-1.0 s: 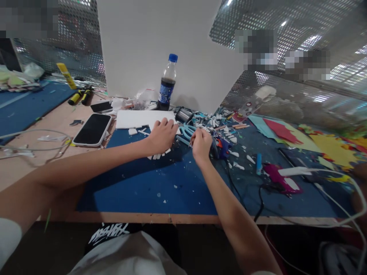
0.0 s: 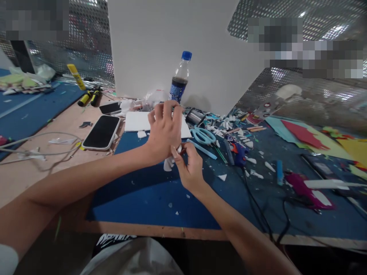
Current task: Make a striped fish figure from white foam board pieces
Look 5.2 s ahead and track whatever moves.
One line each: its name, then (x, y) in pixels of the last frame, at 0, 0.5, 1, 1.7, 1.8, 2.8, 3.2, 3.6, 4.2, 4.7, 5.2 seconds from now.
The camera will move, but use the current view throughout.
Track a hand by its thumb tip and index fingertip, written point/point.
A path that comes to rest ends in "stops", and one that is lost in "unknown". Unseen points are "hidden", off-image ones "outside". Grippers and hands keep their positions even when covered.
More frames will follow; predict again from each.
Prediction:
striped white foam fish: (171, 160) (171, 158) (171, 157) (173, 159) (176, 156) (163, 169) (163, 167) (165, 164) stops
left hand: (174, 120)/(180, 112) (177, 118)/(183, 111) (180, 118)/(185, 110) (173, 114)/(180, 108) (174, 116)/(182, 112) (184, 128)/(189, 126) (178, 130)/(183, 129) (172, 129)/(175, 127) stops
right hand: (174, 152)/(178, 155) (177, 153)/(178, 154) (177, 154)/(179, 154) (184, 155)/(180, 154) (187, 154)/(178, 154) (167, 153)/(154, 159) (166, 152)/(163, 154) (172, 150)/(173, 147) (175, 149)/(170, 150) (179, 148)/(168, 151) (176, 149)/(173, 144)

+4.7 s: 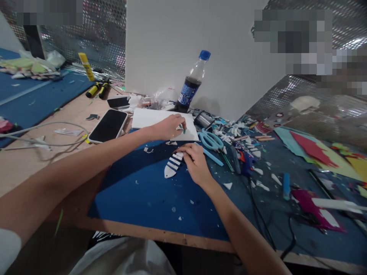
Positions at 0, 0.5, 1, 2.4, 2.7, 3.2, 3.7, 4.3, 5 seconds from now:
left hand: (179, 130)/(183, 130) (180, 130)/(184, 129) (181, 129)/(184, 129) (186, 142)/(188, 141) (187, 145)/(188, 140) (187, 147)/(188, 142) (185, 143)/(185, 141) (186, 145)/(189, 142) (190, 156)/(184, 140)
right hand: (186, 152)/(174, 153) (183, 152)/(180, 147) (184, 153)/(181, 152) (182, 151)/(186, 157) (187, 149)/(187, 160) (186, 151)/(187, 163) (185, 149)/(187, 162) (207, 145)/(203, 157) (207, 137)/(202, 150)

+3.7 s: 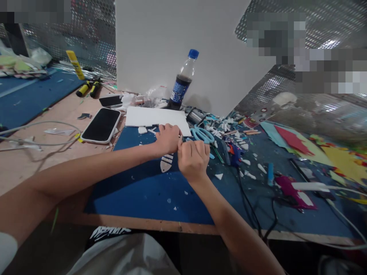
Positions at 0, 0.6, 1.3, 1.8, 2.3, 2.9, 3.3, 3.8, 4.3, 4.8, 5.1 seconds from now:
striped white foam fish: (167, 160) (169, 159) (167, 164) (168, 155) (151, 159) (156, 158) (156, 158) (156, 158) (156, 158) (149, 157) (151, 157)
left hand: (179, 138)/(178, 136) (179, 140)/(182, 137) (183, 149)/(177, 135) (163, 162)/(170, 142) (144, 162)/(157, 155) (149, 175)/(166, 165) (150, 173)/(165, 164) (150, 173)/(165, 164) (150, 172)/(165, 164) (151, 162)/(153, 134) (152, 164)/(156, 137)
right hand: (178, 143)/(181, 155) (198, 138)/(195, 149) (198, 131)/(194, 144) (193, 132)/(193, 147) (178, 143)/(178, 153) (177, 141)/(180, 152) (200, 130)/(199, 142) (183, 141)/(186, 129) (191, 139)/(190, 129) (167, 166)/(168, 143) (166, 165)/(165, 148)

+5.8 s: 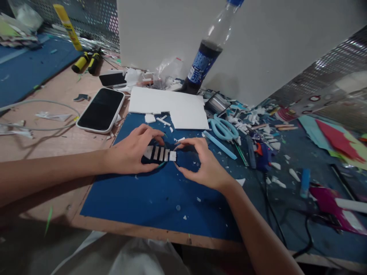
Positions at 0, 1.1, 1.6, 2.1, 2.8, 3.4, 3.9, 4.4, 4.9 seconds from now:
left hand: (159, 162)/(165, 137) (162, 165)/(173, 149) (162, 164)/(170, 154) (163, 163)/(169, 154) (162, 165)/(166, 157) (161, 165)/(169, 154) (161, 168)/(171, 148) (159, 164)/(170, 134) (158, 163)/(168, 135)
right hand: (180, 165)/(178, 144) (182, 175)/(169, 166) (182, 151)/(183, 135) (157, 156)/(171, 127) (160, 152)/(166, 129) (174, 173)/(173, 152) (174, 170)/(174, 152) stops

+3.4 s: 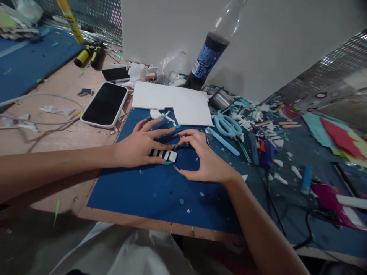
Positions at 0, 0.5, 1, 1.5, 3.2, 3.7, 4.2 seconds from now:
left hand: (165, 161)/(173, 150) (165, 163)/(175, 144) (163, 159)/(175, 129) (162, 158)/(173, 131) (163, 159)/(174, 135) (167, 163)/(181, 134) (168, 160)/(180, 135)
right hand: (178, 168)/(178, 147) (178, 166)/(179, 148) (178, 164)/(178, 149) (180, 163)/(178, 149) (260, 130)/(292, 133) unknown

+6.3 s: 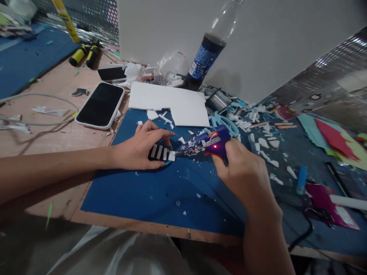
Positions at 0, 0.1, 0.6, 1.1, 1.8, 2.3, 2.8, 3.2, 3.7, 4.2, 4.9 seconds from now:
blue hot glue gun: (209, 142) (209, 142) (209, 140) (208, 142) (208, 142) (303, 131) (294, 146) (268, 148) (279, 155) stops
left hand: (163, 161)/(174, 138) (164, 161)/(174, 138) (163, 161)/(174, 137) (163, 161)/(174, 137) (163, 160)/(174, 137) (163, 161)/(174, 137) (164, 161)/(173, 137) (164, 162)/(173, 138) (163, 161)/(173, 137) (163, 164)/(175, 137) (161, 161)/(169, 132)
right hand: (215, 153)/(220, 155) (214, 152)/(220, 154) (212, 151)/(218, 152) (213, 151)/(218, 153) (212, 150)/(219, 152) (271, 136)/(297, 139) (273, 141)/(286, 144) (253, 139)/(285, 149) (228, 152)/(217, 170) (255, 129)/(266, 134) (180, 164)/(181, 145)

